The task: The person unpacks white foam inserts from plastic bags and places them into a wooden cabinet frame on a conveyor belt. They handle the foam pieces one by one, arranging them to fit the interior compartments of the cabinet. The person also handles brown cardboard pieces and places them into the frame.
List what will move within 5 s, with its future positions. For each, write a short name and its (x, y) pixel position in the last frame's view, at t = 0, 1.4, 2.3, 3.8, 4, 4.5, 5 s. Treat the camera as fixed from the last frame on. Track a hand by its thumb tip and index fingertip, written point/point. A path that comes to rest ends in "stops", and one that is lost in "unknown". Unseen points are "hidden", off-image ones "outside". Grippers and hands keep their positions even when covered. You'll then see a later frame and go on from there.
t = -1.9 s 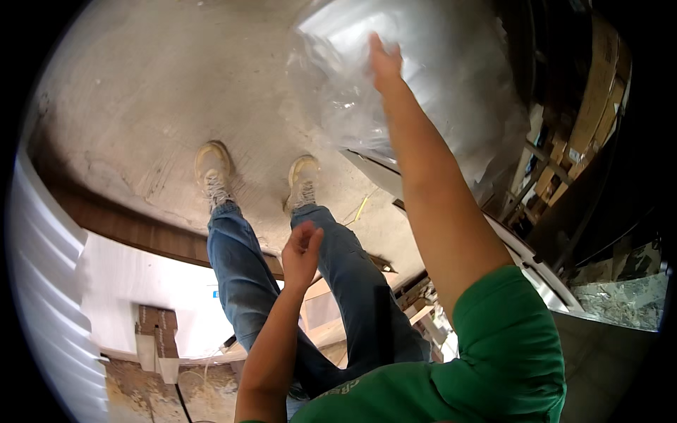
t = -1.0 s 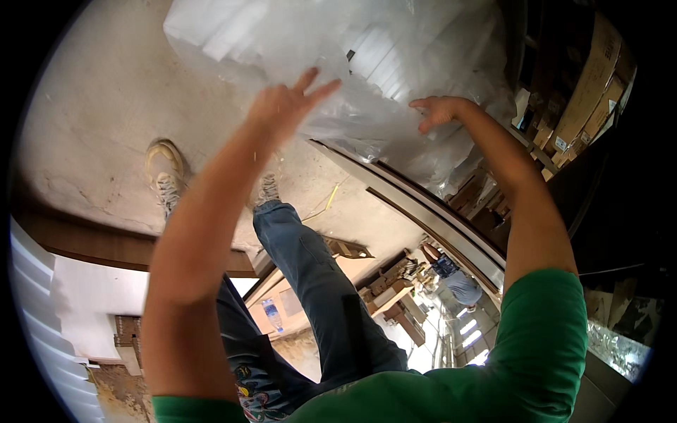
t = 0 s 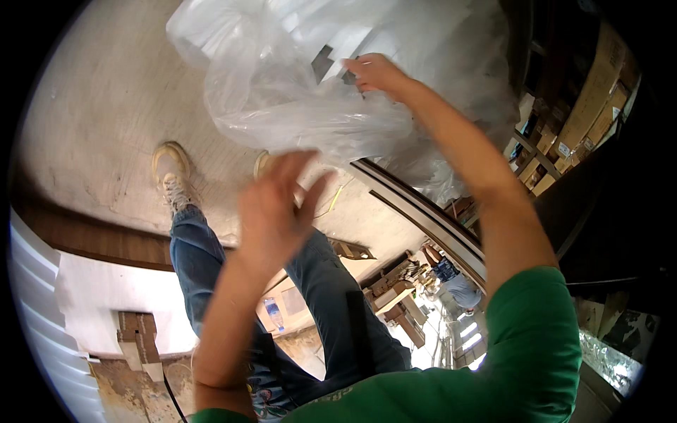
short white foam strip: hidden (349, 63) (404, 385) (554, 383) hidden hidden hidden
stack of brown wood panels: (423, 217) (423, 217) (443, 242) (365, 169) (241, 44) outside hidden
clear plastic bag of foam strips: (333, 74) (402, 76) stops
left hand: (323, 181)/(316, 154) (300, 217)/(274, 190) (439, 334)/(460, 317) unknown
right hand: (343, 65)/(351, 72) (318, 96)/(298, 110) (474, 270)/(478, 263) (507, 406)/(519, 395) outside unknown

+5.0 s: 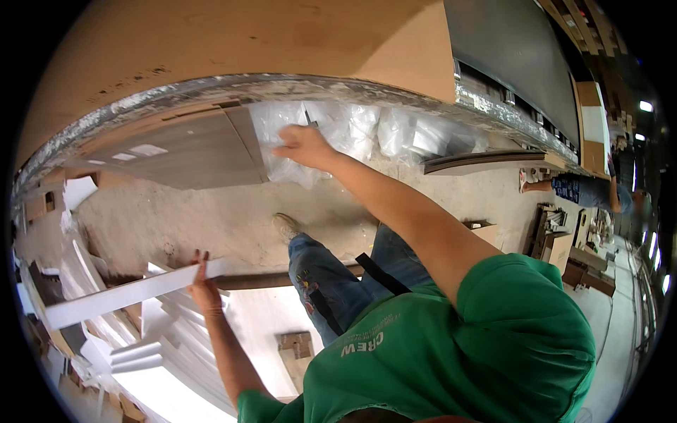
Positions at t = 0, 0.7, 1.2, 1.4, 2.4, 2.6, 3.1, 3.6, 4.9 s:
short white foam strip: (132, 293) (335, 221) (343, 231) (343, 227) (355, 230) (369, 216) (358, 211) (358, 241) (376, 345)
thin white foam sheet: hidden hidden hidden hidden (429, 102) (420, 113) (396, 184) (392, 211) (388, 287)
stack of brown wood panels: (492, 164) (492, 164) (492, 164) (492, 164) (492, 164) (492, 164) (492, 164) (492, 164) (502, 176)
clear plastic bag of foam sheets: (428, 137) (428, 137) (394, 145) (391, 141) (404, 135) stops
left hand: (202, 262)/(195, 253) (399, 227)/(397, 226) (396, 232)/(395, 232) (394, 230)/(393, 229) (383, 227)/(387, 227) (392, 220)/(402, 217) (386, 233)/(395, 224) (391, 258)/(372, 246) (393, 376)/(383, 364)
right hand: (276, 154)/(282, 136) (402, 140)/(411, 111) (367, 149)/(368, 152) (371, 172)/(371, 172) (420, 77)/(424, 64) (426, 92)/(428, 82) (434, 263)/(428, 258) (544, 175)/(550, 165) (535, 186)/(534, 176)

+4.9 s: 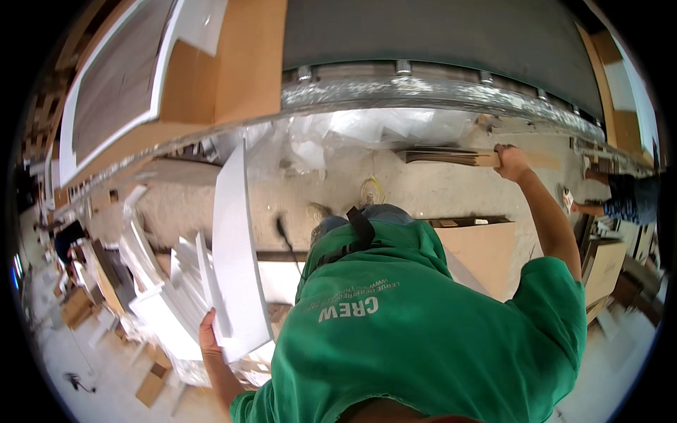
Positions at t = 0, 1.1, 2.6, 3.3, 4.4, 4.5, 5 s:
short white foam strip: (212, 286) (223, 336) (206, 350) (195, 347) (132, 345) (131, 341) (130, 335)
thin white foam sheet: (237, 254) (222, 299) (190, 357) (178, 337) (126, 337) (125, 333) (125, 326)
thick white foam slab: (164, 323) (164, 323) (164, 323) (164, 323) (140, 330) (136, 325) (139, 317)
stack of brown wood panels: (460, 158) (437, 155) hidden hidden hidden hidden hidden
left hand: (213, 310)/(223, 306) (234, 333)/(236, 327) (190, 335)/(190, 331) (187, 326)/(192, 327) (128, 335)/(133, 333) (127, 332)/(131, 329) (124, 325)/(129, 322)
right hand: (500, 168)/(497, 154) (487, 138)/(492, 129) (161, 283)/(163, 281) (169, 293)/(175, 292) (134, 202)/(137, 197) (125, 201)/(127, 197) (114, 230)/(116, 227)

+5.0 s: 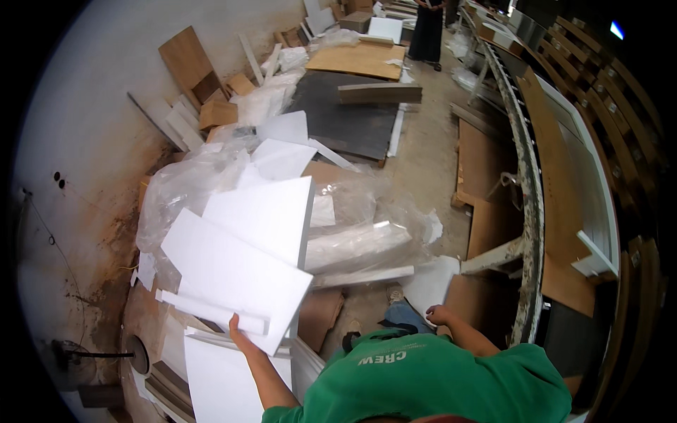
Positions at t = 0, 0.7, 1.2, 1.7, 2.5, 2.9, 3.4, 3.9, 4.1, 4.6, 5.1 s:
short white foam strip: (209, 312) (235, 311) (241, 301) (253, 288) (277, 261) (271, 240) (261, 210) (290, 179) (324, 158) (396, 90) (408, 82)
thin white foam sheet: (235, 275) (246, 262) (251, 263) (265, 266) (290, 248) (283, 211) (278, 179) (310, 151) (339, 131) (411, 83) (424, 80)
thick white foam slab: (257, 233) (235, 239) (232, 236) (255, 248) (283, 242) (267, 200) (281, 151) (311, 133) (325, 118) (387, 91) (405, 92)
long white foam strip: hidden hidden hidden (352, 234) (370, 225) (423, 208) (498, 157) (602, 183) (598, 186) (583, 168) (584, 170)
left hand: (235, 316)/(241, 306) (264, 306)/(264, 296) (261, 295)/(255, 294) (271, 293)/(274, 295) (298, 269)/(288, 278) (293, 243)/(290, 244) (280, 211)/(287, 205) (308, 178)/(315, 176) (340, 156)/(341, 158) (411, 100)/(407, 104) (421, 92)/(419, 95)
right hand: (427, 318)/(428, 314) (427, 258)/(425, 257) (434, 244)/(432, 244) (398, 227)/(398, 227) (415, 216)/(412, 213) (479, 207)/(479, 201) (551, 202)/(552, 201) (610, 240)/(608, 241) (610, 231)/(609, 233) (584, 211)/(591, 213) (583, 219)/(589, 212)

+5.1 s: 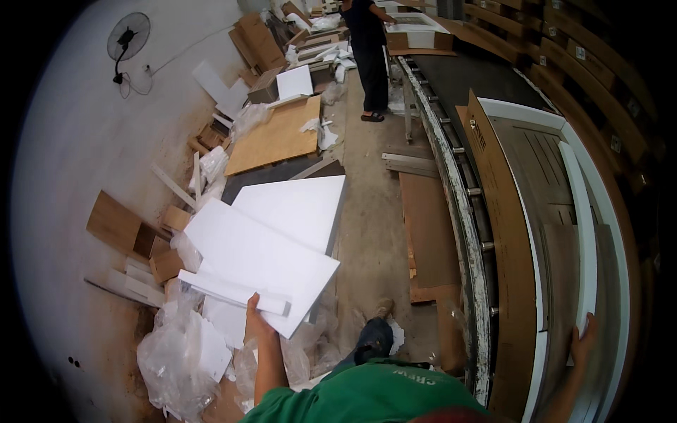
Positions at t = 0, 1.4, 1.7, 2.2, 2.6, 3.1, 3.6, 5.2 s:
short white foam strip: (233, 292) (308, 134) (424, 153) (510, 178) (512, 177) (484, 168) (456, 161) (600, 200)
thin white foam sheet: (259, 259) (337, 117) (452, 117) (522, 143) (523, 136) (497, 109) (477, 131) (475, 124)
thick white foam slab: (286, 224) (390, 81) (512, 97) (582, 152) (585, 142) (557, 110) (544, 118) (514, 110)
long white foam strip: (584, 233) (587, 314) (581, 339) (567, 366) (561, 365) (515, 380) (504, 384) (533, 422)
left hand: (255, 295)/(261, 289) (313, 145)/(322, 138) (417, 128)/(432, 127) (510, 155)/(512, 158) (515, 160)/(517, 163) (504, 158)/(505, 159) (440, 143)/(455, 144) (444, 130)/(450, 132)
right hand: (577, 330)/(589, 314) (559, 394)/(584, 385) (551, 400)/(575, 388) outside/(552, 419) outside outside outside (571, 298)/(572, 308)

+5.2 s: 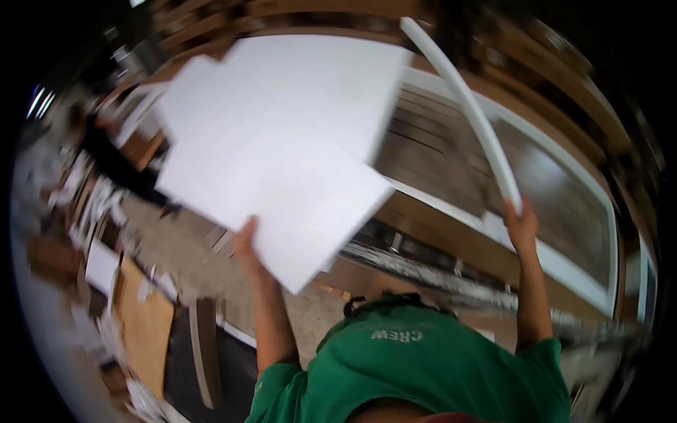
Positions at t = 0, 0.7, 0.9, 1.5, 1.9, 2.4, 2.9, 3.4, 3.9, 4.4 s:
short white foam strip: (473, 111) (499, 166) (501, 158) (538, 165) stops
thin white foam sheet: (270, 174) (307, 132) (315, 129) (338, 135) (352, 137) (536, 126) (582, 172) (583, 169) (579, 179) (575, 189)
thick white foam slab: (301, 116) (355, 87) (367, 84) (394, 99) (406, 107) (356, 98) (447, 123) (478, 140) (444, 140) (456, 144)
left hand: (253, 223)/(256, 210) (275, 176)/(278, 165) (282, 174)/(282, 164) (317, 176)/(306, 166) (294, 168)/(309, 162) (314, 152)/(315, 150) (411, 147)/(404, 149) (437, 167)/(430, 179) (376, 104)/(357, 105) (389, 100)/(372, 98)
right hand: (507, 200)/(510, 199) (489, 210)/(499, 206) (489, 211)/(500, 203) (441, 167)/(443, 154) (427, 167)/(424, 156) (577, 180)/(572, 180) (596, 228)/(592, 228) (598, 229)/(594, 228) (597, 231)/(593, 232) (589, 242)/(587, 244)

